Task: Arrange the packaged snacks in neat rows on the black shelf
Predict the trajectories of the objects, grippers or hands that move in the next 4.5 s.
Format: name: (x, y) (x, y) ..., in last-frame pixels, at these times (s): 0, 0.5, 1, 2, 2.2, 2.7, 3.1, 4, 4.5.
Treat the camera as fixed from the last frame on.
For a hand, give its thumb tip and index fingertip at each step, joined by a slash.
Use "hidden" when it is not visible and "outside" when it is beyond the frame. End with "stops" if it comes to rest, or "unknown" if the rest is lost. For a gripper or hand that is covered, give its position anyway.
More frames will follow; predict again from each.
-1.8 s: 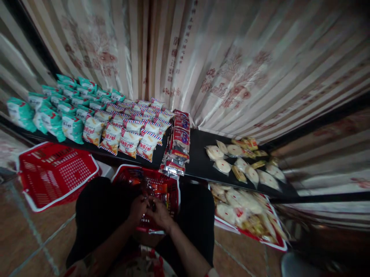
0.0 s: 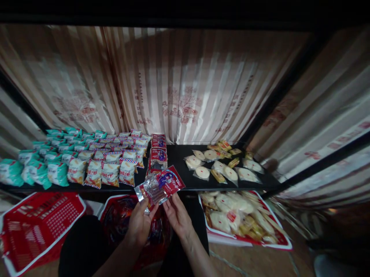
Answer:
red and silver snack packet: (160, 187) (167, 189) (169, 185) (172, 198) (176, 205) (170, 188) (158, 166) stops
left hand: (148, 198)/(148, 193) (160, 212)/(158, 205) (165, 206)/(164, 196) (166, 201)/(168, 204) (167, 213)/(166, 218) (161, 198)/(160, 199) (155, 175)/(153, 176) (152, 177)/(151, 174) (153, 176)/(151, 169)
right hand: (172, 194)/(171, 190) (170, 193)/(170, 192) (173, 190)/(173, 189) (182, 180)/(178, 181) (181, 186)/(182, 186) (178, 172)/(178, 174) unknown

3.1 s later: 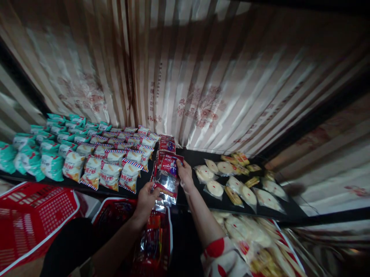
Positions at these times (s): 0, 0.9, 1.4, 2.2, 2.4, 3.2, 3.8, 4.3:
left hand: (162, 187)/(159, 186) (157, 188)/(156, 183) (159, 187)/(156, 178) (162, 177)/(157, 170) unknown

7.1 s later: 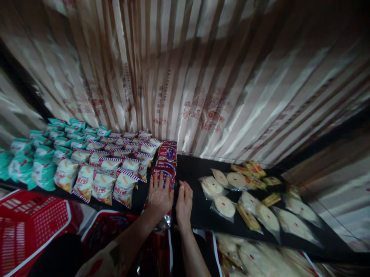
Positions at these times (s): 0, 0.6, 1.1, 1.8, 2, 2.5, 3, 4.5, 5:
left hand: (172, 190)/(169, 176) (174, 190)/(170, 177) (173, 192)/(169, 178) (173, 191)/(169, 178) (173, 191)/(170, 178) (171, 191)/(169, 177) (171, 191)/(169, 179) (114, 262)/(121, 255) (107, 255)/(111, 254)
right hand: (183, 187)/(180, 182) (158, 156)/(160, 150) (157, 157)/(160, 152) (159, 155)/(161, 152) (161, 154)/(161, 151) (160, 155)/(161, 151) (168, 165)/(167, 160) outside/(145, 270) outside

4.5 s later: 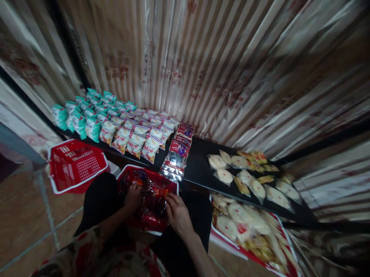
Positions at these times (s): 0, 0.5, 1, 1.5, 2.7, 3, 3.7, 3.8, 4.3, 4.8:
red and silver snack packet: hidden hidden (141, 199) (142, 199) (190, 188) (184, 157) (179, 151) stops
left hand: (141, 193)/(145, 192) (134, 191)/(136, 192) (135, 188)/(139, 189) (145, 183)/(151, 181) (181, 196)/(180, 183) (176, 166)/(174, 156) (170, 161)/(169, 152) (171, 161)/(169, 152) (170, 162)/(170, 153) (163, 162)/(164, 155)
right hand: (169, 204)/(165, 198) (150, 215)/(145, 217) (151, 208)/(147, 205) (149, 199)/(146, 201) (197, 193)/(195, 189) (191, 161)/(189, 159) (185, 154)/(190, 149) (183, 152)/(188, 146) (173, 151)/(177, 144) (175, 150)/(180, 141)

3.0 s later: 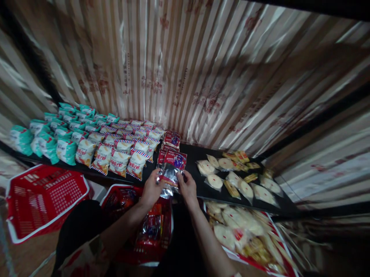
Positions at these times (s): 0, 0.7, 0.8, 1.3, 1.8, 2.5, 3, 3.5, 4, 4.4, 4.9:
red and silver snack packet: (172, 169) (167, 162) (166, 162) (168, 162) (166, 165) stops
red and silver snack packet: hidden hidden hidden hidden hidden hidden hidden hidden (137, 224) (141, 225) (171, 186)
left hand: (165, 181)/(161, 170) (159, 174)/(157, 164) (159, 174)/(157, 165) (159, 176)/(158, 165) (151, 178)/(151, 169) (124, 194)/(127, 186) (128, 200)/(131, 196) (132, 229)/(134, 219) (128, 218)/(132, 218) (140, 221)/(139, 225) (155, 192)/(161, 177)
right hand: (179, 173)/(178, 170) (173, 165)/(178, 158) (171, 164)/(175, 156) (160, 163)/(164, 155) (162, 163)/(166, 152) (135, 208)/(133, 196) (139, 199)/(134, 191) unknown

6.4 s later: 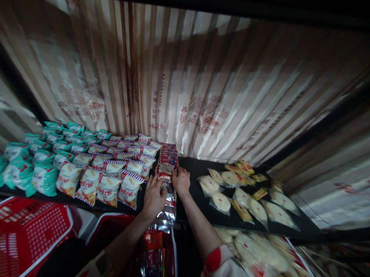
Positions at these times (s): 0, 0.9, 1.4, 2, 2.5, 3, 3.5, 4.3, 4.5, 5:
red and silver snack packet: hidden hidden hidden hidden outside outside outside (188, 234) (187, 213) (176, 163)
left hand: (162, 189)/(163, 179) (164, 193)/(163, 178) (132, 265)/(141, 256) (116, 275)/(121, 268) outside/(127, 274) outside outside (171, 254)/(174, 234) (175, 233)/(177, 218) (173, 185)/(175, 174)
right hand: (175, 170)/(175, 167) (174, 172)/(176, 166) (145, 260)/(140, 255) outside outside/(132, 256) outside outside (194, 237)/(189, 224) (195, 229)/(198, 211) (181, 167)/(186, 161)

